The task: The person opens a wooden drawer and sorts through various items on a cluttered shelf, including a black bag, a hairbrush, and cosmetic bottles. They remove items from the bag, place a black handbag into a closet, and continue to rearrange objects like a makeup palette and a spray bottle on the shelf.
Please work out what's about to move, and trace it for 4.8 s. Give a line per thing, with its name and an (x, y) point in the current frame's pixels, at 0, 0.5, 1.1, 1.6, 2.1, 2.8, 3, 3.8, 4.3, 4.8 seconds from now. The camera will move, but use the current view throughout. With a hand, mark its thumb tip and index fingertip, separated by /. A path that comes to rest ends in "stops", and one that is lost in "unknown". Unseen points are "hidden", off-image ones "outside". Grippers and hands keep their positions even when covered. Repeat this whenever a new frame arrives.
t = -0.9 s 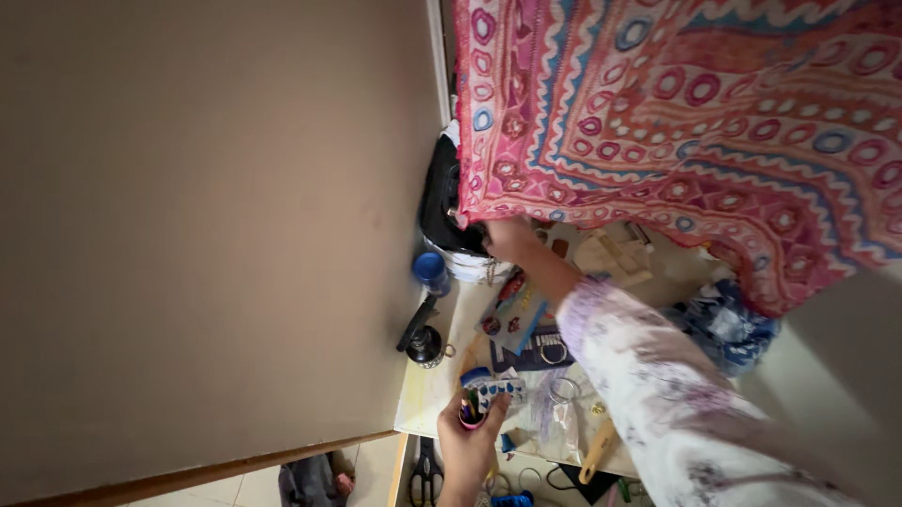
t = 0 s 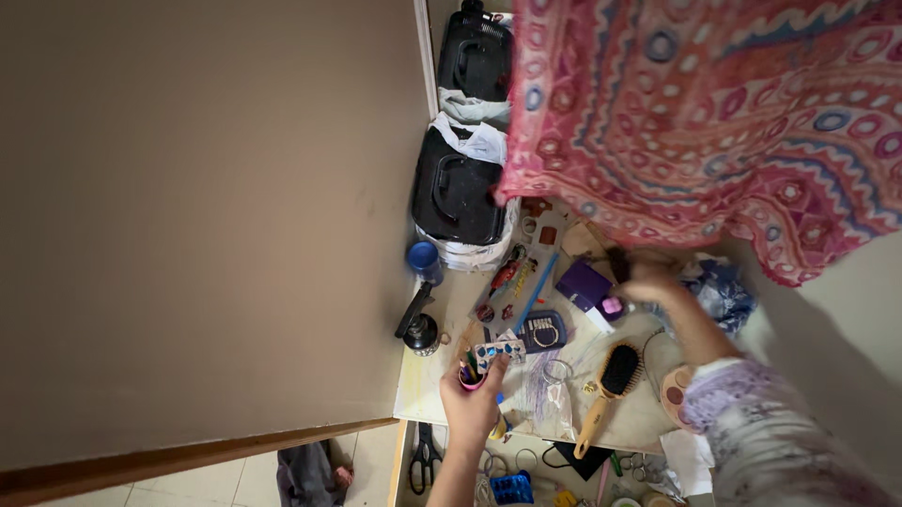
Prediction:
pink cup of cosmetic pencils: (471, 375) (471, 366) (445, 264) (431, 227) (490, 317) (461, 375) (459, 379) (453, 396) (425, 405) (404, 419)
blister pack of blue pills: (500, 352) (498, 344) (421, 231) (411, 190) hidden hidden hidden hidden hidden hidden
black lidded vanity case: (461, 197) (430, 203) (442, 176) (442, 187) (429, 214) (430, 216) (432, 215) (437, 224) stops
blue-capped spray bottle: (424, 261) (424, 261) (424, 261) (424, 261) (424, 261) (424, 261) (424, 261) (424, 261) (424, 261) (420, 285)
pink patterned cloth: (712, 120) (712, 120) (667, 92) (657, 94) (640, 148) stops
left hand: (502, 357)/(498, 365) (501, 346)/(493, 350) (432, 222)/(428, 237) (425, 186)/(415, 195) (509, 291)/(504, 300) (483, 350)/(477, 355) (481, 354)/(476, 360) (474, 386)/(453, 375) (444, 391)/(421, 384) (425, 409)/(407, 404)
right hand: (625, 257)/(646, 236) (453, 251)/(454, 237) (518, 164)/(535, 142) (514, 185)/(527, 164) (478, 258)/(479, 255) (462, 263)/(444, 239) (467, 268)/(448, 230) (508, 304)/(532, 278) (430, 303)/(436, 266) (421, 305)/(432, 261)

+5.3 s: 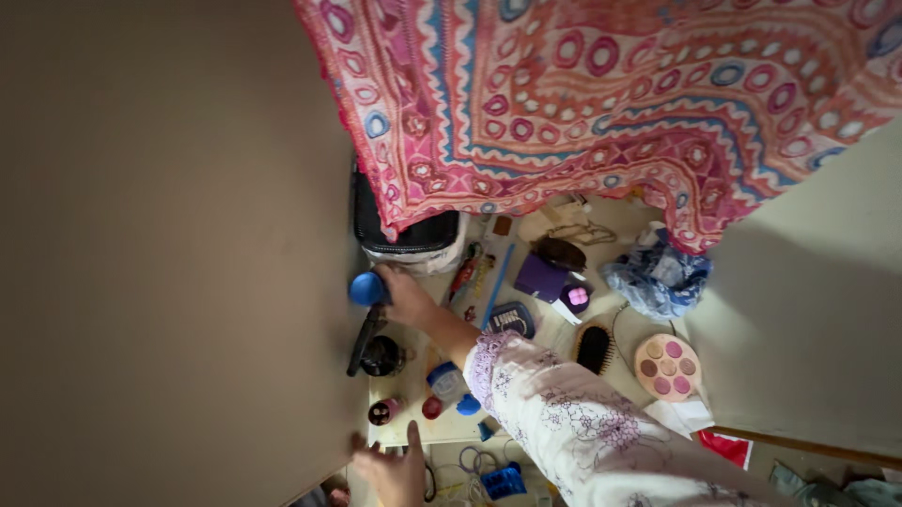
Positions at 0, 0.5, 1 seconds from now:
blue-capped spray bottle: (371, 290) (652, 349) (761, 419)
pink patterned cloth: (578, 106) (578, 106) (454, 83)
left hand: (414, 426)/(362, 434) (667, 350)/(695, 326) (575, 109)/(605, 80)
right hand: (377, 307)/(378, 267) (540, 312)/(567, 282) (608, 323)/(636, 299)

